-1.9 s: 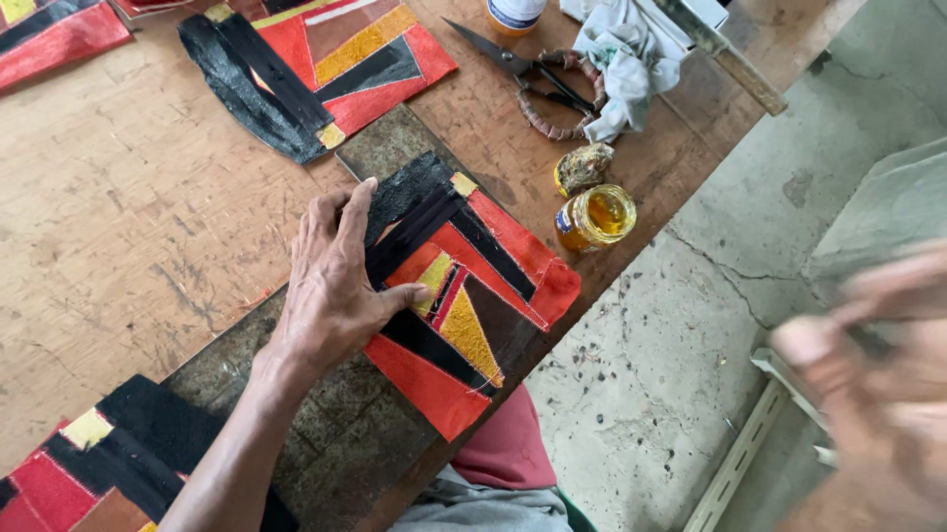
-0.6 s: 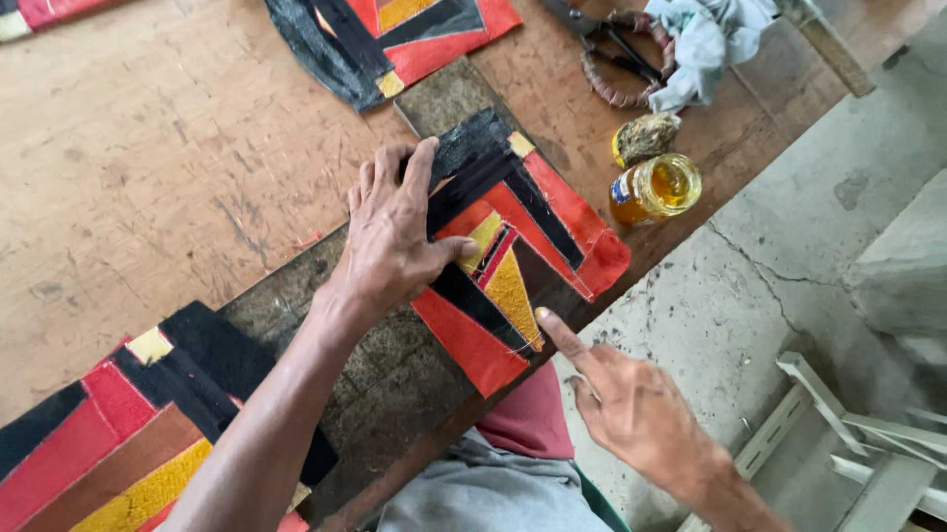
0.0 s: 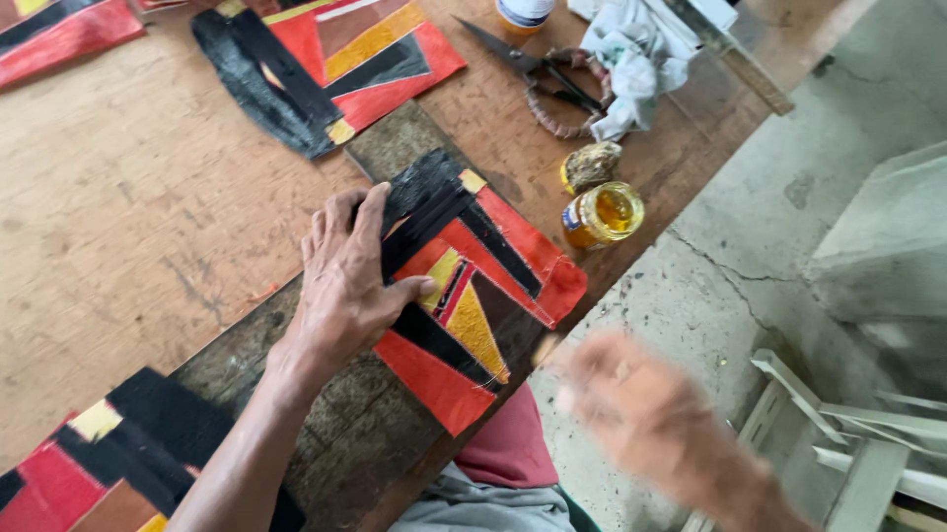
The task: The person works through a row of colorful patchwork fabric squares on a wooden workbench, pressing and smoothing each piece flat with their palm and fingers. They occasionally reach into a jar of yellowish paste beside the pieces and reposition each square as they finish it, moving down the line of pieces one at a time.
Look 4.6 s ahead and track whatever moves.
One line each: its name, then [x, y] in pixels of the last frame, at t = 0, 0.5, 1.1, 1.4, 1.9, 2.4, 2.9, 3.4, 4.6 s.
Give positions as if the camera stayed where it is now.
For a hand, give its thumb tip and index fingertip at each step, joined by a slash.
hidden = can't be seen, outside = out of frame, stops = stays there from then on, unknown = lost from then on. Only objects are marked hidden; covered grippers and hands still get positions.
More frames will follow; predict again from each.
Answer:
patchwork square with yellow triangle: [465, 290] [465, 290] [466, 288] [466, 284] [467, 281] [464, 286] [463, 291] [460, 293] [420, 294]
left hand: [428, 289]/[380, 184] [433, 289]/[383, 188] [431, 286]/[384, 189] [433, 286]/[386, 188] [435, 287]/[385, 188] [430, 288]/[385, 189] [430, 292]/[380, 193] [428, 291]/[397, 196] [355, 322]/[350, 281]
right hand: [564, 400]/[551, 370] [601, 266]/[603, 225] [572, 416]/[544, 296] [507, 501]/[461, 399] [510, 450]/[464, 373] [510, 487]/[474, 387] [559, 380]/[532, 298] [543, 414]/[512, 353] [608, 265]/[588, 216]

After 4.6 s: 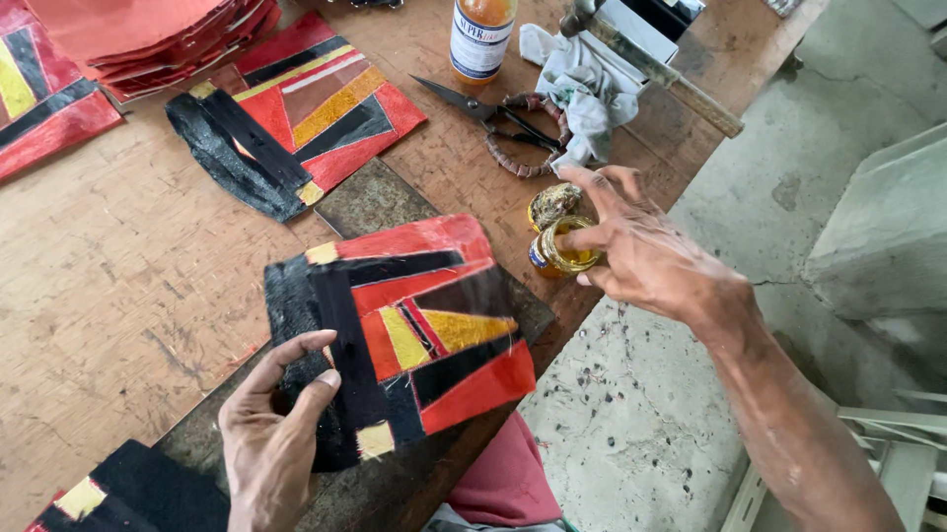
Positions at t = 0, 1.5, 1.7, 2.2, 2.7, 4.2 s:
patchwork square with yellow triangle: [400, 340] [422, 325] [424, 322] [429, 320] [429, 318] [427, 336]
left hand: [336, 375]/[330, 334] [396, 414]/[378, 359] [398, 412]/[379, 361] [401, 409]/[384, 357] [401, 409]/[382, 358] [403, 342]/[340, 255]
right hand: [581, 295]/[558, 249] [552, 445]/[518, 363] [532, 462]/[516, 363] [504, 490]/[462, 416] [498, 497]/[446, 435] [580, 293]/[575, 257]

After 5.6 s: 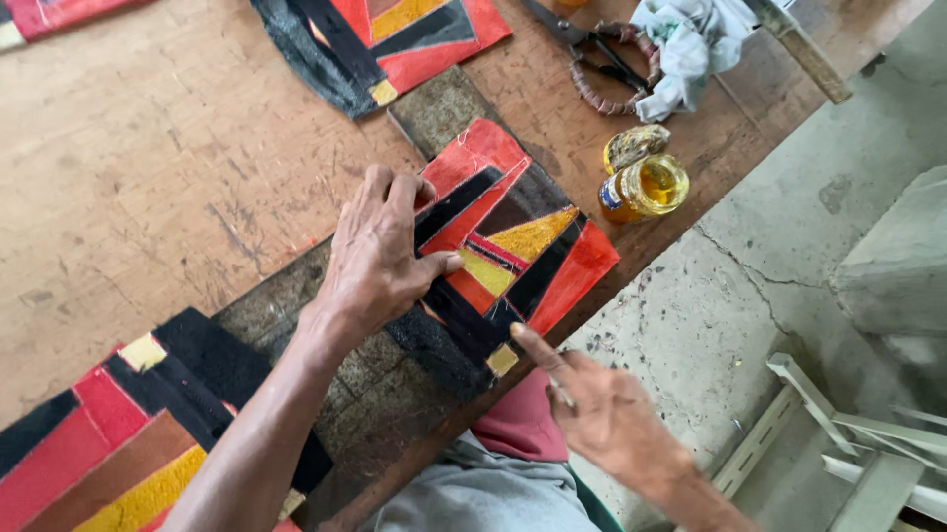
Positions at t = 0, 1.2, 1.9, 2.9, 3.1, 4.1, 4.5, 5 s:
left hand: [458, 262]/[425, 195] [454, 263]/[423, 197] [455, 265]/[423, 198] [458, 263]/[425, 196] [459, 265]/[424, 195] [454, 262]/[422, 196] [454, 267]/[419, 199] [446, 250]/[450, 191]
right hand: [554, 397]/[518, 331] [629, 303]/[626, 256] [734, 227]/[771, 189] [541, 414]/[504, 336] [536, 414]/[484, 360] [590, 361]/[586, 279] [630, 325]/[602, 256] [536, 427]/[506, 391]

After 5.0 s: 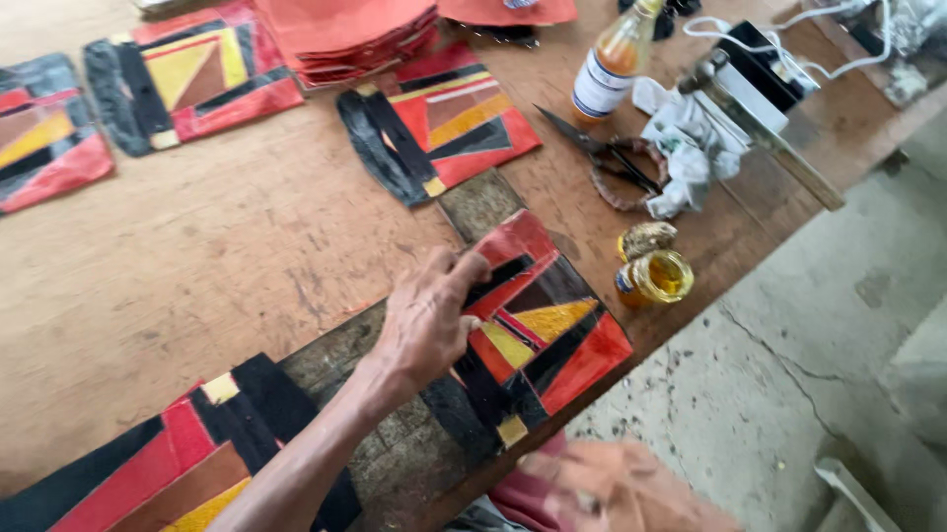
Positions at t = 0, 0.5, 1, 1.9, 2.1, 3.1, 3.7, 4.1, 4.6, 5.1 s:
patchwork square with yellow triangle: [515, 331] [306, 207] [273, 231] [295, 194] [273, 190] [274, 200] stops
patchwork square with yellow and white stripes: [170, 473] [170, 473] [170, 473] [170, 473] [170, 473] [268, 469] [479, 342] [510, 315] stops
left hand: [478, 323]/[486, 273] [246, 182]/[279, 126] [327, 263]/[306, 194] [342, 224]/[339, 162] [325, 227]/[323, 187] [309, 422]/[297, 394] [418, 295]/[430, 259] [469, 268]/[478, 261] [498, 295]/[480, 266] [497, 309]/[476, 260]
right hand: [553, 500]/[526, 460] [504, 412]/[478, 372] [397, 328]/[367, 272] [375, 328]/[348, 269] [378, 344]/[353, 280] [373, 409]/[371, 304] [648, 360]/[689, 271] [657, 333]/[654, 256] [661, 337]/[666, 299] [849, 419]/[903, 360]

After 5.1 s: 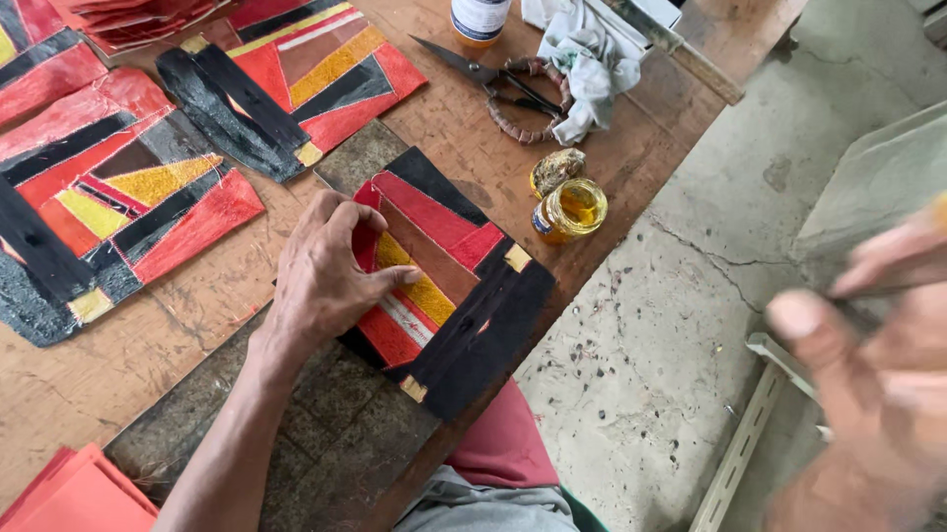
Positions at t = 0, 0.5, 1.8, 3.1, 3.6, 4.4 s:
patchwork square with yellow and white stripes: [426, 281] [428, 280] [413, 279] [401, 282] [417, 282] [420, 279]
left hand: [412, 274]/[376, 226] [412, 278]/[374, 228] [411, 277]/[386, 203] [416, 274]/[387, 199] [411, 281]/[387, 204] [409, 283]/[382, 206]
right hand: [763, 313]/[805, 241] [581, 363]/[556, 286] [564, 381]/[546, 292] [519, 433]/[469, 374] [573, 340]/[549, 259] [593, 327]/[557, 267]

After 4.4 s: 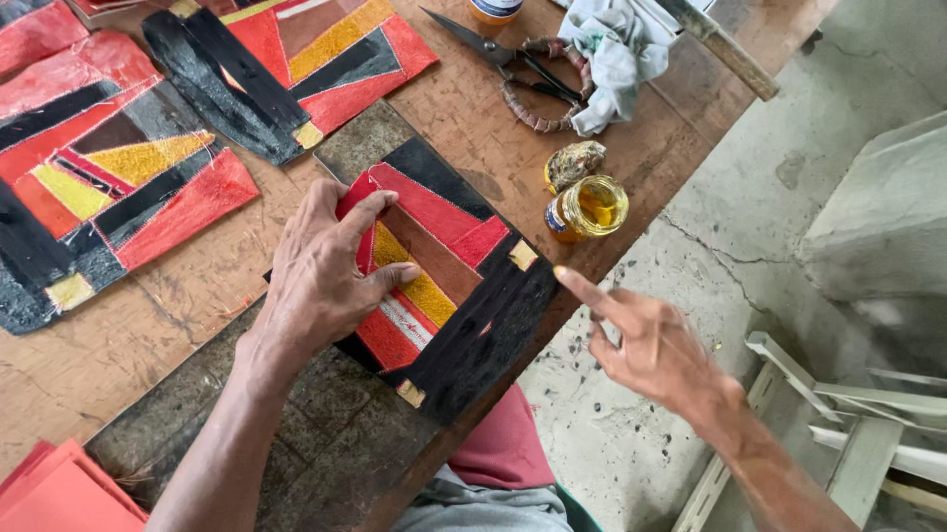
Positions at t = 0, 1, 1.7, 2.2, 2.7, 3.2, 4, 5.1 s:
patchwork square with yellow and white stripes: [426, 278] [426, 268] [377, 286] [422, 290] [426, 282] [425, 282] [429, 277] [439, 276]
left hand: [412, 276]/[386, 193] [412, 264]/[381, 183] [291, 281]/[321, 245] [394, 341]/[376, 282] [407, 351]/[373, 278] stops
right hand: [601, 327]/[569, 263] [548, 383]/[491, 342] [596, 263]/[586, 211] [603, 254]/[602, 204] [701, 354]/[729, 246] [559, 383]/[536, 300] [502, 471]/[448, 403] [512, 447]/[452, 404]

